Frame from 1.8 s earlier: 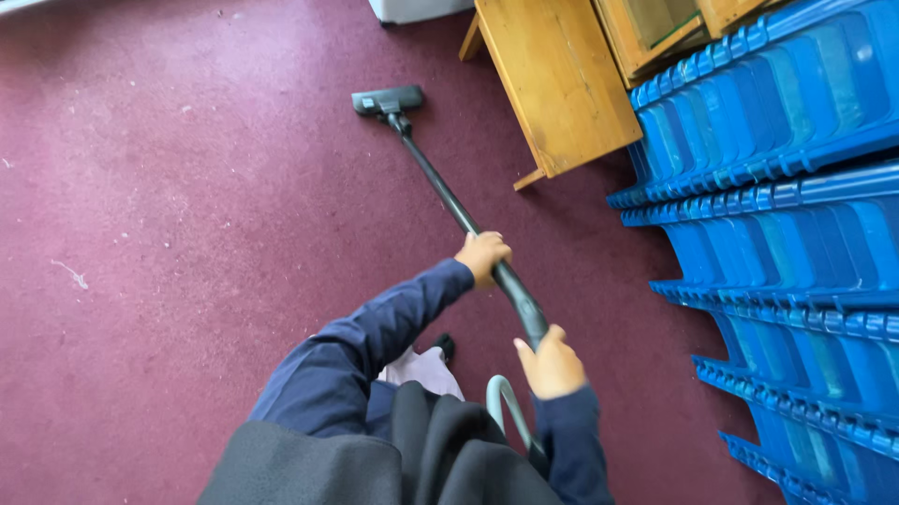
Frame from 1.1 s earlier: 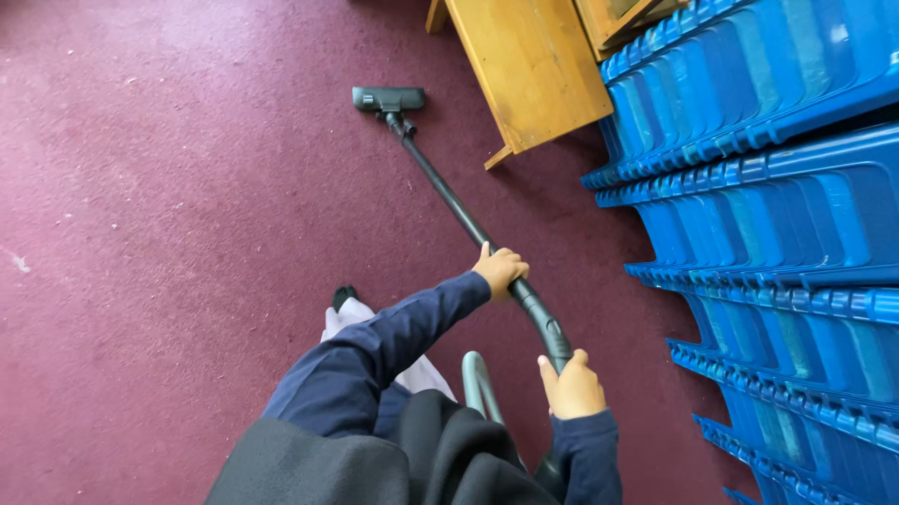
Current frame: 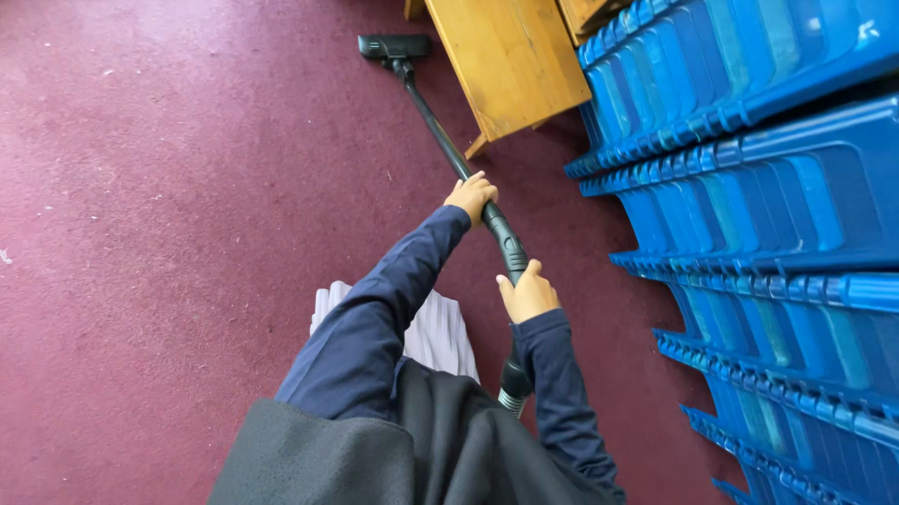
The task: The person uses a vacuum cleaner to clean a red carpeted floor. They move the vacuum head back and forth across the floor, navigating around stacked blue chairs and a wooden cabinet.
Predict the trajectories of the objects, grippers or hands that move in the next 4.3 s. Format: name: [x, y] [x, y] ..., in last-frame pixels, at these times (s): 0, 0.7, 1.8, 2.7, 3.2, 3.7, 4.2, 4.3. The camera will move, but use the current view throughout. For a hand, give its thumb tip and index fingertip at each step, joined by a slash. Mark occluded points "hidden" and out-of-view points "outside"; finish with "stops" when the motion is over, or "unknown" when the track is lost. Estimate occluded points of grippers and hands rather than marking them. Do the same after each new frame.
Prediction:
black vacuum wand with floor head and hose: [461, 167] [474, 216] [426, 303] [369, 360] [328, 326] [267, 255] [185, 187] [181, 198]
left hand: [488, 220]/[493, 206] [503, 264]/[505, 253] [498, 320]/[496, 307] [447, 341]/[440, 332] [417, 320]/[412, 307] [344, 256]/[338, 245] [283, 194]/[273, 177] [286, 194]/[279, 179]
right hand: [502, 278]/[533, 274] [519, 333]/[545, 317] outside/[576, 457] outside/[500, 485] outside/[448, 469] [359, 368]/[341, 301] [265, 292]/[220, 226] [266, 292]/[219, 218]

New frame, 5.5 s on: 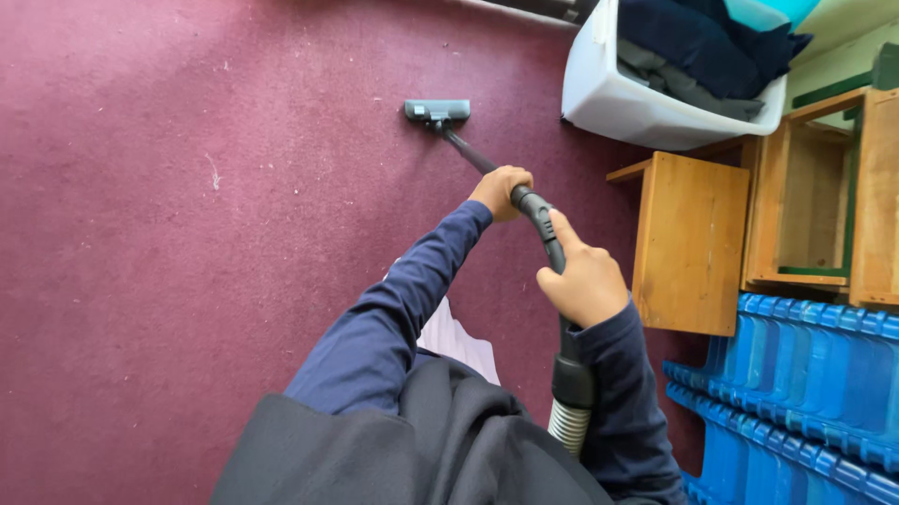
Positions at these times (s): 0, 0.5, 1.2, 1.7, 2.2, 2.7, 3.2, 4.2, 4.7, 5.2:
black vacuum wand with floor head and hose: [483, 166] [474, 111] [468, 80] [437, 128] [408, 167] [383, 137] [373, 137] [405, 308] [382, 309] [316, 265]
left hand: [526, 205]/[526, 195] [487, 149]/[494, 138] [487, 128]/[492, 120] [484, 179]/[480, 165] [450, 195]/[449, 185] [434, 174]/[431, 162] [426, 180]/[421, 168] [457, 339]/[454, 328] [433, 334]/[430, 322] [353, 293]/[354, 281]
right hand: [550, 272]/[556, 207] [500, 214]/[510, 164] [494, 180]/[507, 129] [505, 231]/[507, 172] [443, 269]/[448, 212] [416, 232]/[423, 172] [407, 233]/[423, 179] [450, 442]/[476, 387] [426, 491]/[460, 428] [319, 400]/[336, 349]

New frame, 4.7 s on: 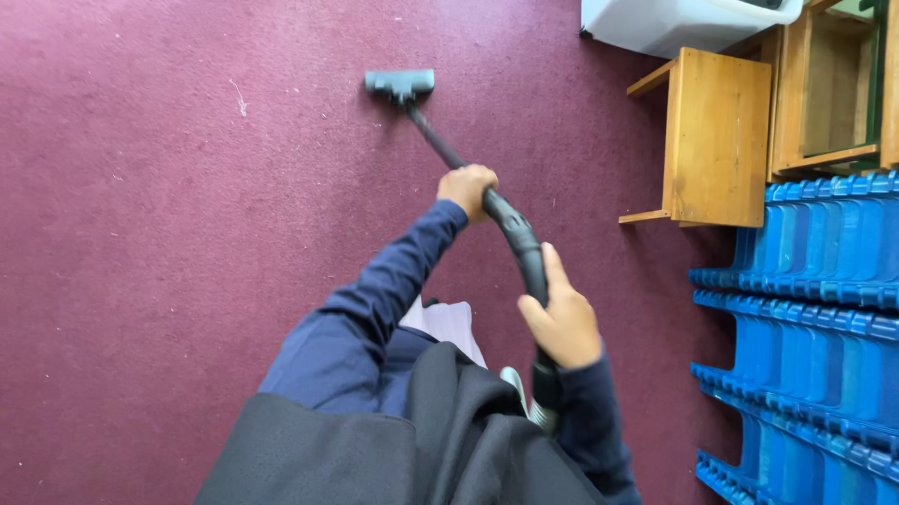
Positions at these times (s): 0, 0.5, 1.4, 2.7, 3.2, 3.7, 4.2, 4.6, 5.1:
black vacuum wand with floor head and hose: [452, 160] [380, 124] [373, 277] [333, 223] [303, 250] [303, 228] [304, 180] [319, 186] [286, 180]
left hand: [491, 203]/[489, 191] [408, 170]/[411, 154] [420, 296]/[419, 280] [383, 247]/[383, 237] [371, 283]/[366, 271] [360, 262]/[358, 251] [372, 221]/[365, 210] [398, 236]/[393, 223] [359, 226]/[353, 218]
right hand: [523, 304]/[549, 248] [401, 248]/[415, 193] [408, 412]/[425, 353] [382, 353]/[396, 291] [356, 403]/[382, 337] [331, 352]/[364, 310] [330, 301]/[362, 258] [361, 311]/[393, 264] [327, 321]/[350, 254]

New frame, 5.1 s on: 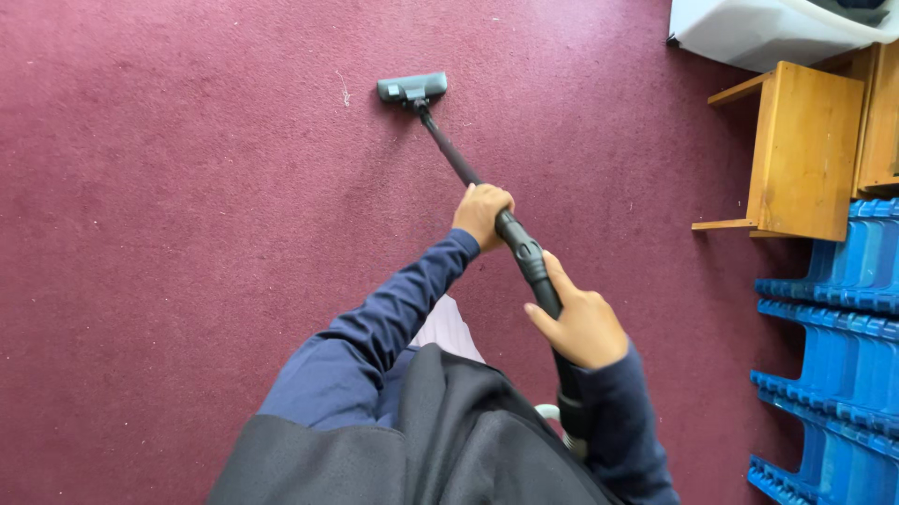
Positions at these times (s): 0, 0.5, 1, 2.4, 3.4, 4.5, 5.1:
black vacuum wand with floor head and hose: [468, 175] [437, 163] [433, 264] [381, 148] [486, 176] outside outside
left hand: [508, 221]/[507, 213] [467, 191]/[469, 185] [472, 277]/[471, 272] [426, 183]/[425, 166] [510, 223]/[521, 211] [489, 15]/[497, 6] [507, 23]/[512, 5]
right hand: [530, 309]/[550, 248] [480, 278]/[496, 224] [508, 386]/[513, 326] [456, 250]/[473, 223] [525, 289]/[545, 273] [504, 51]/[522, 42] [533, 19]/[551, 26]

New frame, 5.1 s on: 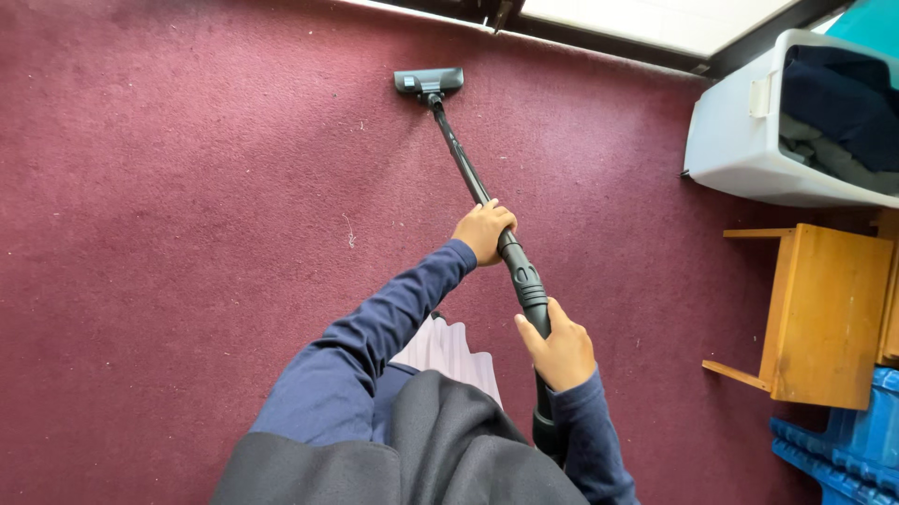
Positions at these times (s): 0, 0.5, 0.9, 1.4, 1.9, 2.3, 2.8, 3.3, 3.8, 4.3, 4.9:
black vacuum wand with floor head and hose: [478, 192] [478, 143] [463, 133] [445, 211] [372, 180] [340, 215] [271, 188] [276, 204] [322, 273] [352, 280] [326, 194]
left hand: [504, 244]/[509, 231] [500, 199]/[510, 185] [482, 186]/[493, 173] [485, 270]/[492, 253] [419, 214]/[422, 203] [400, 256]/[401, 245] [338, 237]/[329, 220] [343, 232]/[339, 218] [386, 301]/[383, 286] [414, 314]/[411, 297] [384, 232]/[379, 214]
right hand: [520, 318]/[541, 309] [513, 248]/[527, 240] [478, 235]/[504, 244] [500, 350]/[525, 345] [422, 284]/[450, 261] [405, 335]/[431, 284] [317, 310]/[332, 259] [325, 307]/[340, 260] [369, 397]/[393, 350] [392, 409]/[417, 366] [355, 305]/[379, 261]

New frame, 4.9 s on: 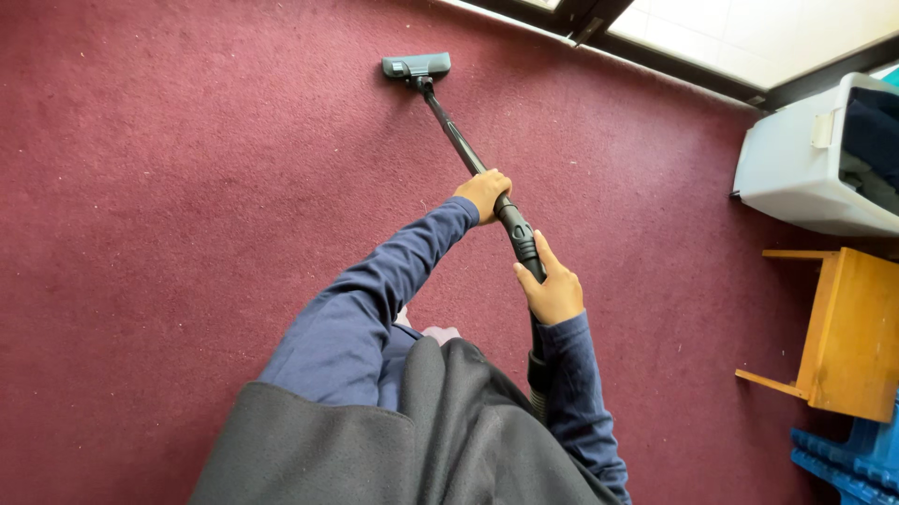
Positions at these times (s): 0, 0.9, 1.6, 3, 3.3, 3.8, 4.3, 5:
black vacuum wand with floor head and hose: [475, 166] [449, 229] [364, 294] [418, 462] [413, 468] [415, 440] outside outside
left hand: [504, 208]/[504, 191] [474, 257]/[476, 247] [402, 319]/[404, 310] [459, 473]/[461, 466] [452, 492]/[455, 481] [447, 448]/[450, 441] outside outside
right hand: [517, 265]/[539, 227] [480, 335]/[495, 296] [405, 413]/[423, 362] outside outside outside outside outside

